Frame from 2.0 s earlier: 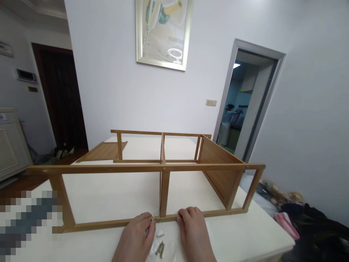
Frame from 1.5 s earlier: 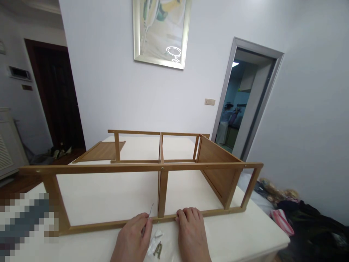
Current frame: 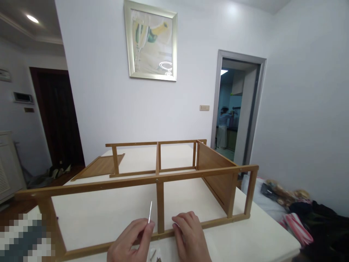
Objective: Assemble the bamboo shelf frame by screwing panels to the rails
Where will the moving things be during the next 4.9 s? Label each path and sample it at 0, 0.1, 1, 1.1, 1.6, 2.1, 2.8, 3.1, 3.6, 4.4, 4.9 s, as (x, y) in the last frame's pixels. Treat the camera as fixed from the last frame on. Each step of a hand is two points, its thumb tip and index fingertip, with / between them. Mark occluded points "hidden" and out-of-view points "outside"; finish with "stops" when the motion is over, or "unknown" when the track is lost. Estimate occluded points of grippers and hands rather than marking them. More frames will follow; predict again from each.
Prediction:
metal hex key: hidden (152, 206) (157, 190) stops
right hand: (178, 224)/(171, 222) (177, 224)/(170, 220) (172, 230)/(171, 230) (172, 230)/(171, 231) (172, 231)/(171, 231) (171, 231)/(171, 231) (171, 232)/(170, 230) (172, 232)/(170, 230) (172, 232)/(171, 230) (174, 187)/(172, 173) (163, 186)/(168, 171)

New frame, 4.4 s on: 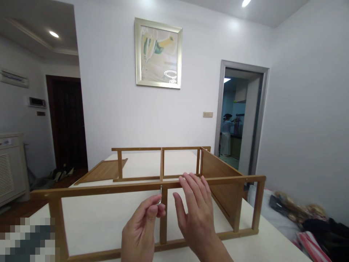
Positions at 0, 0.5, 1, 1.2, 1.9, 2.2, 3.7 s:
left hand: (158, 201)/(158, 196) (153, 203)/(161, 194) (152, 199)/(161, 194) (153, 197)/(162, 194) (162, 200)/(157, 204) (167, 202)/(158, 206) (163, 200)/(160, 199)
right hand: (180, 195)/(177, 180) (168, 194)/(173, 178) stops

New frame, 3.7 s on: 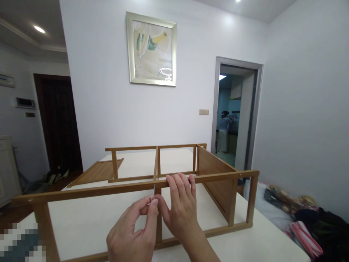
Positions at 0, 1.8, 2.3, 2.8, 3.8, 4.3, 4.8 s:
bamboo shelf frame: (158, 188) (158, 188) (158, 188) (158, 188) (160, 171) (165, 171) (169, 169)
metal hex key: (153, 194) hidden hidden outside stops
right hand: (161, 193)/(166, 177) (171, 223)/(167, 209) (178, 240)/(174, 239) (182, 237)/(178, 235) (185, 202)/(183, 207) (191, 197)/(190, 202) (194, 194)/(191, 196)

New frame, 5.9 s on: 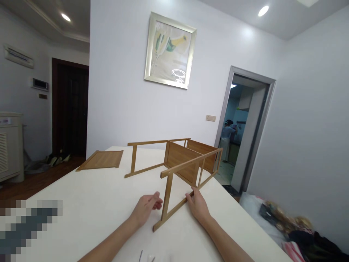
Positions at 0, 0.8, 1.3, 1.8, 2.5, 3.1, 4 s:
bamboo shelf frame: (182, 164) (183, 162) (179, 160) (180, 161) (178, 162) (171, 163) (165, 162)
left hand: (157, 191)/(160, 203) (128, 179)/(126, 176) (123, 179)/(125, 176) (126, 182)/(126, 182) (129, 190)/(126, 197) (133, 196)/(131, 203) (132, 199)/(124, 218)
right hand: (189, 192)/(191, 187) (184, 199)/(186, 193) (189, 195)/(189, 187) (188, 197)/(188, 190) (194, 193)/(195, 189) (207, 188)/(204, 191) (209, 214)/(206, 212)

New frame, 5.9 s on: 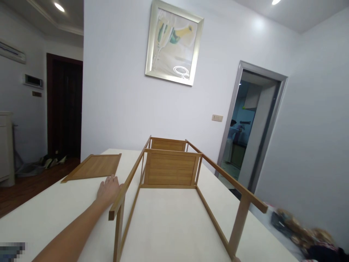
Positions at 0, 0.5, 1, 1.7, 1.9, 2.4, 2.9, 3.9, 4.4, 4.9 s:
bamboo shelf panel: (95, 167) (95, 167) (106, 187) (103, 196) (102, 198) (103, 197) (104, 195) (93, 137) (174, 181) (218, 249)
left hand: (121, 183)/(116, 178) (123, 184)/(119, 180) (127, 209)/(131, 203) unknown

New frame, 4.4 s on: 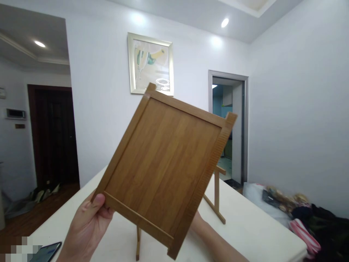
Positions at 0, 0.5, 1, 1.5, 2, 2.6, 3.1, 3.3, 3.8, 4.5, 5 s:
bamboo shelf panel: (164, 167) (184, 187) (178, 188) (194, 183) (192, 193) (183, 198) (176, 199) (176, 197) (175, 198) (179, 196) (180, 196)
left hand: (105, 190)/(108, 180) (146, 207)/(147, 198) (139, 200)/(133, 193) (138, 197)/(138, 190) (152, 213)/(149, 202) (154, 210)/(148, 205) (147, 203)/(142, 198) (145, 202)/(140, 198) (144, 201)/(140, 197) (148, 205)/(142, 201) (150, 208)/(144, 204)

